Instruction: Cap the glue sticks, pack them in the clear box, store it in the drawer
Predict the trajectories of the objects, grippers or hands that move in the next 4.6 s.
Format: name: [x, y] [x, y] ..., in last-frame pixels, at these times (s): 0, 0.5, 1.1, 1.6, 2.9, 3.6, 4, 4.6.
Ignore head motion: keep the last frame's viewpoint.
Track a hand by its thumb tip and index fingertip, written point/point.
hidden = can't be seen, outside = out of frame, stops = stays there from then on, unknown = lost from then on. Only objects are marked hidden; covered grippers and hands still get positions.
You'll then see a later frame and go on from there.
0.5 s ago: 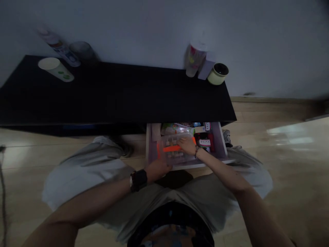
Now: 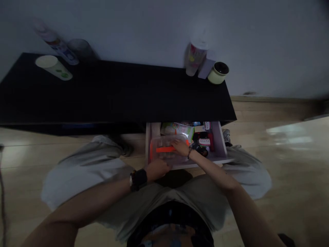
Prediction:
clear plastic box with orange handle: [170, 150] [167, 150] [167, 134] hidden hidden hidden hidden hidden
white drawer: [189, 165] [189, 165] [189, 146] [184, 129] [185, 127] [183, 124] stops
right hand: [171, 151]/[170, 147] [171, 149]/[171, 145] [179, 148]/[174, 131] [179, 128]/[174, 119] unknown

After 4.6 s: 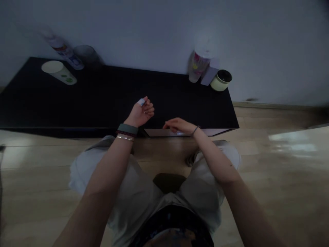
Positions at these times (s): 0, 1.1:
white drawer: [185, 132] [186, 140]
left hand: [149, 96]/[147, 105] [155, 136]/[158, 133]
right hand: [164, 123]/[163, 129] [176, 145]/[177, 148]

